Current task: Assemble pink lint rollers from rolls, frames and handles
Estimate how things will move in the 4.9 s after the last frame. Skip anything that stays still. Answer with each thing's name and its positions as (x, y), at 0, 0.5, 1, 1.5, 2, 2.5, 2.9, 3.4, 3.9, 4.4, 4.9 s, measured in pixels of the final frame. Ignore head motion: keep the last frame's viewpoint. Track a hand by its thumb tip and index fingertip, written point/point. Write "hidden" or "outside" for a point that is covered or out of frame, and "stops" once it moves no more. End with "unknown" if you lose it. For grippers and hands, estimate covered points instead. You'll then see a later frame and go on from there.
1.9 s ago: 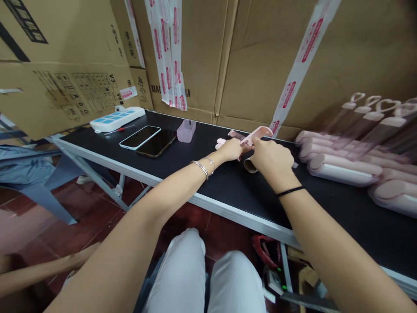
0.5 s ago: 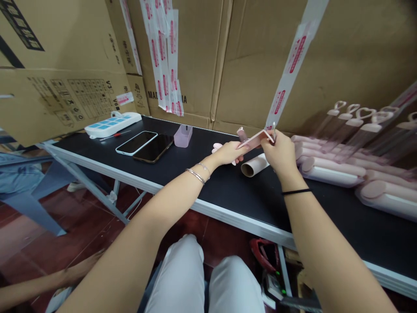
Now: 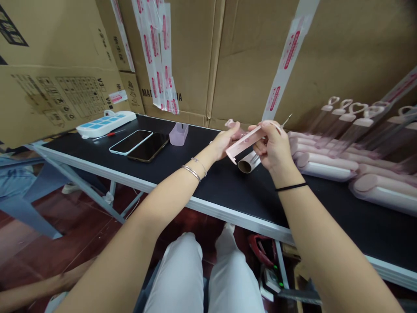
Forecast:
pink roller frame: (246, 142) (238, 145) (236, 148) (261, 137) (248, 127) (237, 125) (234, 128) (238, 123) (246, 134) (246, 134) (240, 133)
translucent handle with heart loop: (231, 125) (220, 128) (216, 128) hidden hidden hidden hidden (224, 136) stops
thin metal pry tool: (285, 123) (268, 130) (268, 127) (299, 125) (275, 130) (243, 140) (244, 142) (244, 138) (245, 144) (244, 145) (242, 145)
left hand: (319, 117)/(327, 134) (307, 123)/(309, 128) (303, 123)/(303, 128) unknown
right hand: (341, 118)/(341, 126) (319, 122)/(324, 128) (314, 127)/(317, 130) (344, 114)/(343, 125) (337, 127)/(339, 127) (325, 142)/(322, 144) (327, 142)/(324, 147) (327, 144)/(325, 148) (326, 150)/(329, 153) (328, 153)/(327, 153) (326, 148)/(327, 151)

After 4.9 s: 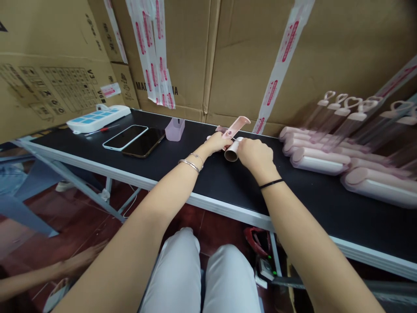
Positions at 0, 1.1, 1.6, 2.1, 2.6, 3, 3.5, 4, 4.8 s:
pink roller frame: (235, 128) (238, 131) (239, 132) (241, 134) (243, 135) (234, 133) (225, 126) (242, 128) (246, 135)
white adhesive roll: (233, 150) (233, 150) (233, 150) (233, 150) (233, 150) (233, 150) (240, 152) (244, 154) (234, 141)
thin metal pry tool: (237, 140) (245, 140) (241, 143) (237, 143) hidden hidden hidden (284, 132) (321, 123)
right hand: (322, 143)/(323, 145) (326, 142)/(325, 145) (323, 144)/(324, 146) (323, 145)/(321, 145) (320, 141)/(319, 142) (323, 140)/(326, 144) (335, 137)/(346, 140) (331, 141)/(338, 141) (338, 124)/(352, 124)

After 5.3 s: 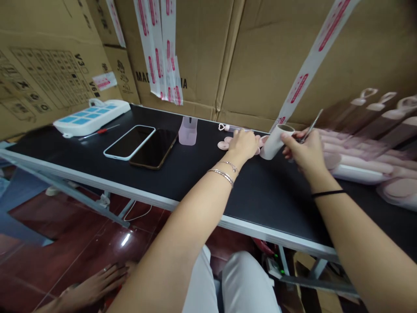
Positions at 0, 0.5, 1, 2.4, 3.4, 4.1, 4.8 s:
pink roller frame: (262, 142) (254, 130) (248, 127) (215, 117) (264, 125) stops
white adhesive roll: (276, 142) (284, 129) (286, 131) (228, 116) stops
translucent handle with heart loop: (233, 129) (246, 121) (236, 125) stops
thin metal pry tool: (312, 126) (286, 125) (289, 121) (251, 97) outside (375, 97) (378, 103)
pink round end cap: (229, 140) (229, 140) (236, 137) (245, 134) stops
assembled pink lint roller: (358, 169) (358, 169) (358, 169) (358, 169) (352, 150) (319, 105) (321, 117)
translucent purple roller cover: (357, 176) (357, 176) (357, 176) (357, 176) (357, 157) (291, 107) (247, 119)
left hand: (337, 130)/(331, 136) (315, 131)/(311, 124) (338, 151)/(336, 145) (297, 134)/(294, 117) (316, 129)/(323, 124) (365, 125)/(347, 115) (326, 140)/(318, 118)
right hand: (360, 133)/(380, 132) (344, 142)/(361, 138) (345, 135)/(364, 136) (326, 112)/(328, 115) outside outside outside

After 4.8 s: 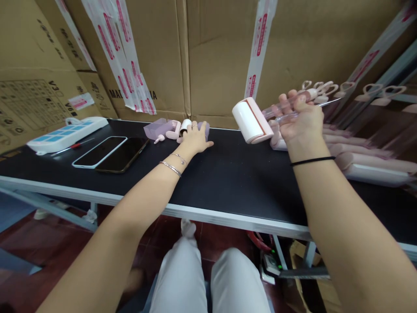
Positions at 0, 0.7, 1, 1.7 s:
thin metal pry tool: (323, 104) (279, 113) (266, 110) (222, 129)
assembled pink lint roller: (252, 121) (222, 130) (223, 121) (222, 137)
translucent purple roller cover: (203, 130) (193, 132) stops
left hand: (291, 141)/(283, 123) (312, 125)/(300, 111) (304, 131)/(303, 112) (297, 138)/(307, 126)
right hand: (377, 96)/(382, 95) (338, 114)/(342, 117) (326, 123)/(334, 117) (312, 134)/(304, 130)

